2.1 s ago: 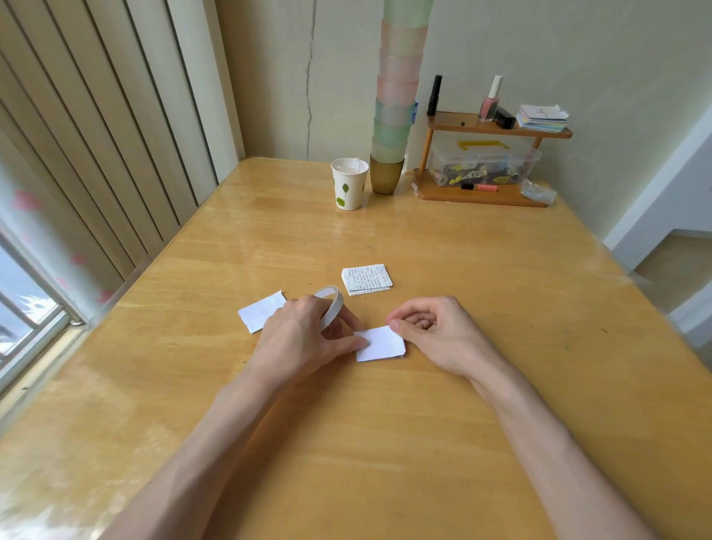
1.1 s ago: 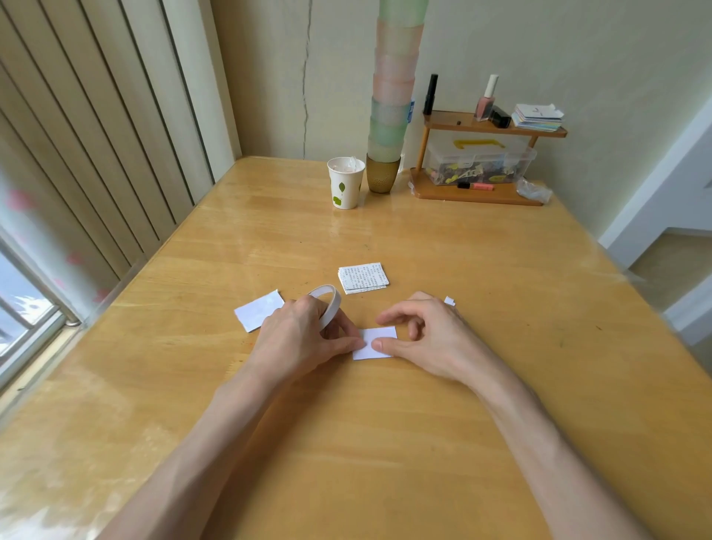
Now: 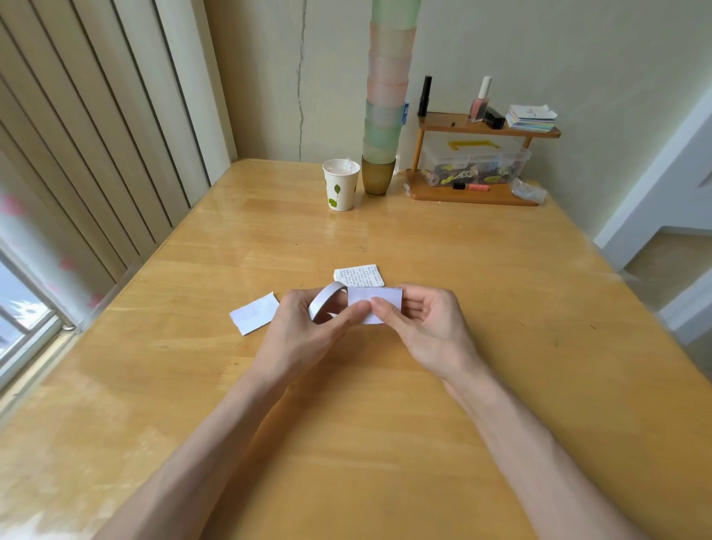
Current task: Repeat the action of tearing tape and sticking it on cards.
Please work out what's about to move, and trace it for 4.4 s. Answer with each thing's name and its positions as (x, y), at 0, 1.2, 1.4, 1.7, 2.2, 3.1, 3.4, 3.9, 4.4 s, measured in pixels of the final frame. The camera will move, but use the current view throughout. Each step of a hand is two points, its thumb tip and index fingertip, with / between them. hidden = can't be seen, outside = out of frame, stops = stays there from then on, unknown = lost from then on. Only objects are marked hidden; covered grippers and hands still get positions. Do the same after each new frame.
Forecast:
blank white card: (375, 305) (368, 302) (370, 302) (370, 305) (374, 302) (367, 296) (371, 296) (362, 296) (367, 292)
left hand: (365, 300)/(342, 330) (361, 291)/(354, 318) (361, 290)/(357, 317) (356, 284)/(344, 316) (355, 281)/(353, 310) (349, 276)/(347, 301) (365, 293)/(362, 303) (356, 289)/(337, 323) (357, 291)/(348, 318)
right hand: (375, 301)/(371, 299) (377, 288)/(376, 301) (379, 284)/(384, 306) (381, 283)/(383, 301) (371, 290)/(369, 292) (371, 293)/(371, 301) (377, 292)/(378, 305) (371, 294)/(369, 298) (372, 294)/(371, 293)

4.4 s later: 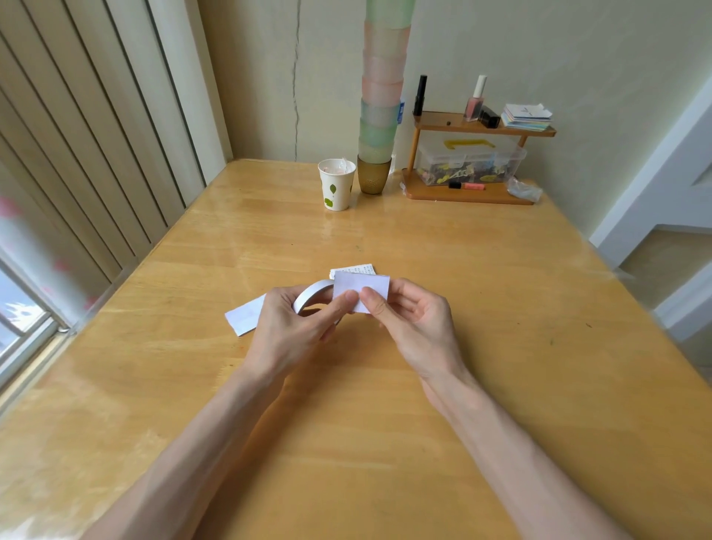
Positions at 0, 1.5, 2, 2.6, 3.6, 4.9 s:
white tape roll: (315, 301) (205, 257) (256, 281) (355, 298) (342, 295) (341, 299)
blank white card: (362, 292) (270, 302) (260, 308) (246, 315) stops
left hand: (352, 291)/(344, 317) (229, 231)/(235, 237) (281, 251)/(291, 268) (355, 307)/(372, 303) (359, 310)/(365, 332) (348, 308)/(338, 328)
right hand: (367, 293)/(367, 292) (312, 294)/(311, 290) (320, 269)/(314, 262) (384, 291)/(379, 279) (369, 300)/(369, 290) (369, 300)/(368, 298)

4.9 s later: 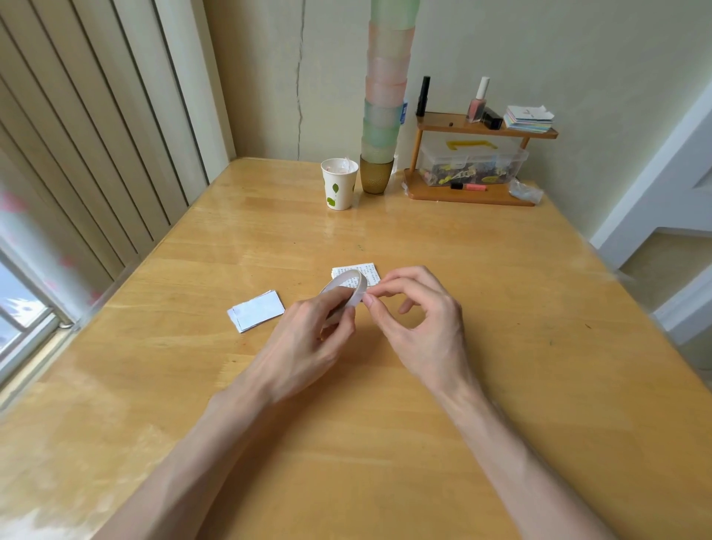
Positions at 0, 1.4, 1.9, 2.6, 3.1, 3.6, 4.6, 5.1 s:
white tape roll: (344, 297) (351, 301) (355, 325) (316, 291) (303, 287) (297, 287) stops
small piece of tape: hidden (387, 277) (379, 281) (369, 286) (365, 288) (353, 280) (346, 276) (342, 274)
left hand: (350, 306)/(340, 325) (341, 275)/(360, 308) (357, 277)/(342, 333) (366, 289)/(372, 281) (359, 282)/(357, 287) (346, 278)/(346, 278) (347, 276)/(344, 283) (338, 276)/(339, 281)
right hand: (371, 298)/(370, 296) (382, 286)/(383, 284) (369, 299)/(371, 275) (385, 294)/(368, 290) (377, 300)/(362, 294) (364, 309)/(350, 279) (360, 313)/(348, 274) (361, 316)/(346, 276)

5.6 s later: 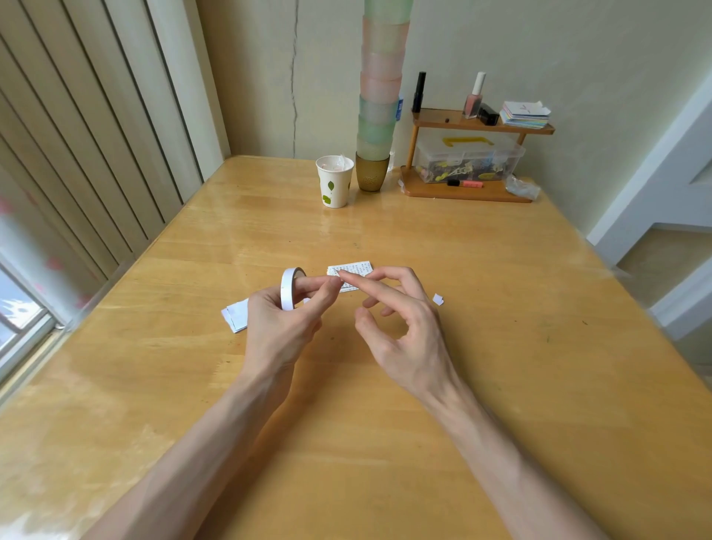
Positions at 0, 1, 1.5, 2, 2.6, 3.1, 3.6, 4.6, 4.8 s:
white tape roll: (293, 289) (300, 290) (309, 293) (312, 294) (304, 291) (301, 288) (302, 289) (292, 287) (291, 287)
small piece of tape: (339, 276) (371, 291) (374, 296) (374, 297) (371, 293) (373, 298) (366, 284) (343, 277) (343, 277)
left hand: (333, 277)/(338, 286) (354, 286)/(347, 293) (365, 295)/(359, 282) (366, 295)/(361, 288) (359, 289)/(355, 286) (355, 283)/(349, 296) (358, 282)/(353, 294) (342, 277)/(345, 281) (342, 276)/(344, 279)
right hand: (360, 311)/(342, 273) (379, 285)/(376, 296) (381, 292)/(377, 301) (382, 297)/(375, 300) (378, 295)/(373, 300) (382, 297)/(374, 302) (384, 302)/(367, 287) (369, 311)/(346, 275) (369, 309)/(346, 274)

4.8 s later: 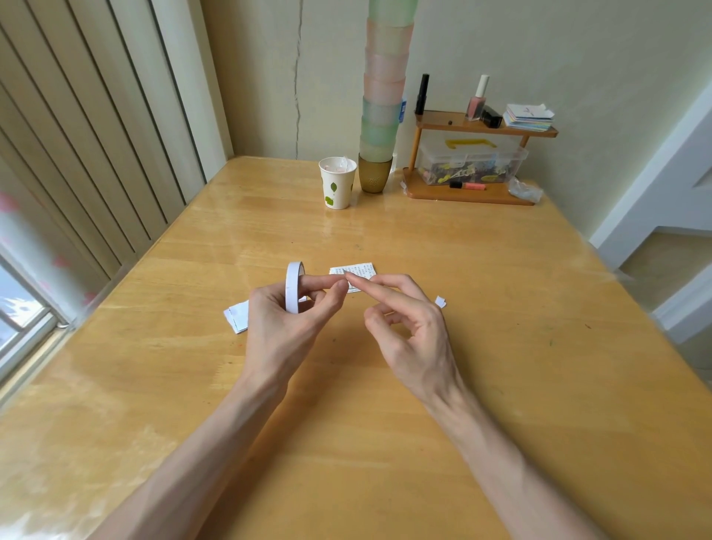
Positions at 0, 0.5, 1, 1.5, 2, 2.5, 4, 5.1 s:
left hand: (345, 277)/(347, 281) (346, 281)/(345, 289) (348, 283)/(350, 290) (349, 282)/(348, 296) (349, 284)/(352, 291) (349, 279)/(352, 286) stops

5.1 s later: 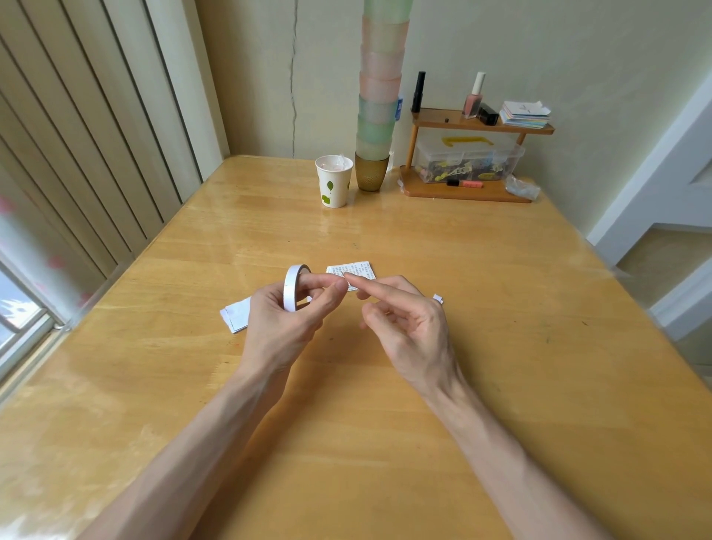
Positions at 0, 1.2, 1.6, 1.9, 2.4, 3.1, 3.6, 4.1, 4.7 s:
small piece of tape: (344, 278) (355, 284) (358, 286) (365, 284) (367, 288) (369, 287) (355, 280) (347, 280) (346, 283)
left hand: (342, 278)/(344, 286) (350, 284)/(351, 294) (338, 271)/(342, 296) (336, 270)/(341, 299) (337, 272)/(341, 304) (344, 275)/(349, 299) (354, 285)/(354, 295) (348, 282)/(353, 293) (346, 286)/(345, 299)
right hand: (369, 307)/(349, 277) (361, 299)/(357, 290) (367, 292)/(363, 296) (376, 286)/(365, 289) (371, 298)/(369, 292) (374, 293)/(371, 293) (375, 312)/(356, 282) (370, 308)/(351, 278) (367, 308)/(349, 281)

